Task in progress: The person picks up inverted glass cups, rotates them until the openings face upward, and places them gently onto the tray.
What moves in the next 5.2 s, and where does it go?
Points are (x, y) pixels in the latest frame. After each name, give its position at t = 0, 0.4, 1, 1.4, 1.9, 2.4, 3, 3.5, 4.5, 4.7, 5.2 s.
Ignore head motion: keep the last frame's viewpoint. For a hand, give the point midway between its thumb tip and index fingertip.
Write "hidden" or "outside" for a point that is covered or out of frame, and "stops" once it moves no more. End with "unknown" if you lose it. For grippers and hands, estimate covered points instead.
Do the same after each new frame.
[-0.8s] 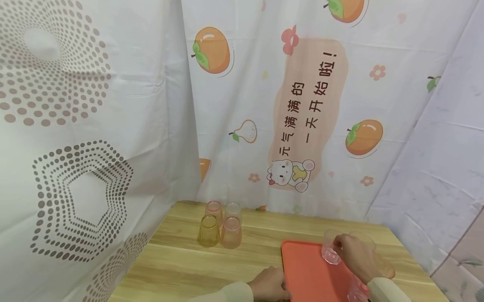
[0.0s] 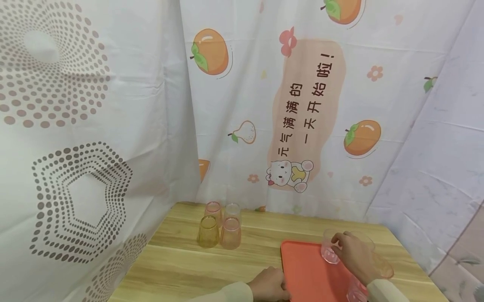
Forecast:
left hand: outside outside outside (279, 299) (271, 291) (262, 283) (246, 262) (226, 240) (212, 221) (210, 223) (211, 226)
right hand: (332, 250) (329, 258) (317, 275) (310, 289) outside outside stops

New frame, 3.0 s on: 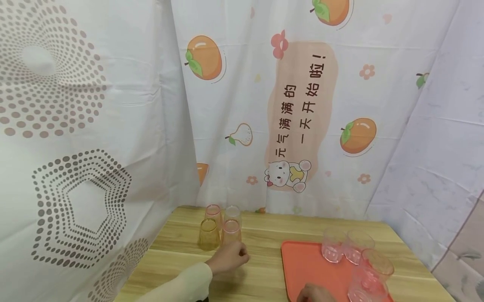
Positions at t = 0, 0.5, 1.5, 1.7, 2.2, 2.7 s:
left hand: (246, 263) (226, 241) (212, 224) (210, 225) (211, 228) (211, 230)

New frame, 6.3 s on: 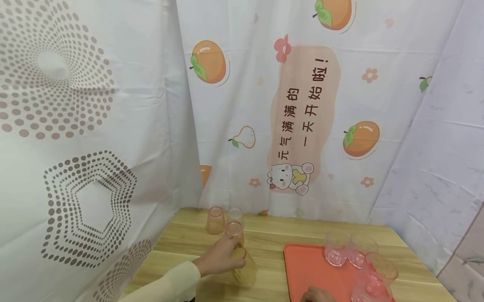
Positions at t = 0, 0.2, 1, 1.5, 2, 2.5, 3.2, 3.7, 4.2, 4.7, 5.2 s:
yellow glass cup: (243, 265) (245, 266) (254, 269) (258, 269) (265, 271) (270, 270) (273, 268) (278, 267) (289, 267) (295, 265) (300, 264)
left hand: (243, 259) (244, 261) (250, 259) (254, 261) (259, 262) (261, 262) (261, 265) (262, 272) (267, 286) (274, 293) (279, 299)
right hand: outside outside outside outside (286, 300) (281, 297) (285, 285) (291, 277) (299, 274) (304, 273) (308, 273)

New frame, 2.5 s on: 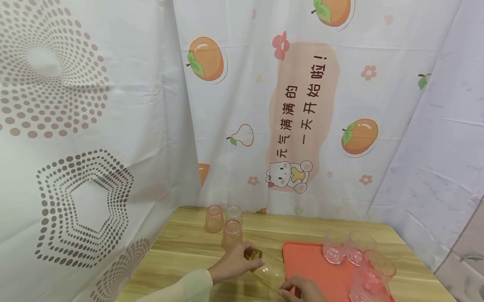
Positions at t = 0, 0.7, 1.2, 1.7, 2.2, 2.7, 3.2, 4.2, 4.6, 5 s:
yellow glass cup: (268, 268) (271, 267) (276, 266) (287, 265) (293, 264) (298, 263) (306, 258) (321, 258) (328, 262) (334, 263)
left hand: (260, 260) (259, 263) (260, 271) (265, 284) (272, 291) (277, 297) (282, 299) stops
right hand: (279, 296) (283, 284) (289, 275) (297, 272) (302, 272) (306, 272) (314, 267) (329, 268) (335, 272) (340, 274)

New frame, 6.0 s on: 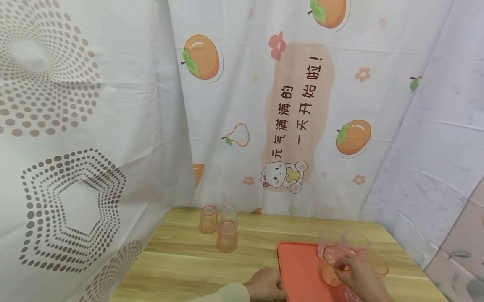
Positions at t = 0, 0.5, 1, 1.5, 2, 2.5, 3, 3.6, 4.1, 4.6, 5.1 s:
left hand: (280, 301) (280, 300) (279, 299) (280, 299) (281, 301) (283, 301) (283, 300) (277, 292) (259, 260) (244, 236) (230, 229)
right hand: (337, 276) (331, 273) (325, 279) (320, 286) (313, 298) outside outside outside stops

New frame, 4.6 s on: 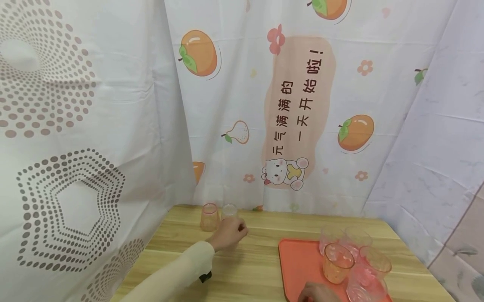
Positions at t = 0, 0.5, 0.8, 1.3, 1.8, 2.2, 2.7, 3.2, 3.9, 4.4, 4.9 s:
pink glass cup: (228, 235) (228, 235) (229, 237) (228, 236) (229, 236) (227, 237) (228, 241) (233, 245) (240, 253) (244, 258) (250, 261)
left hand: (245, 234) (230, 227) (225, 230) (226, 232) (228, 231) (225, 230) (225, 232) (233, 236) (242, 241) (246, 247) (249, 248)

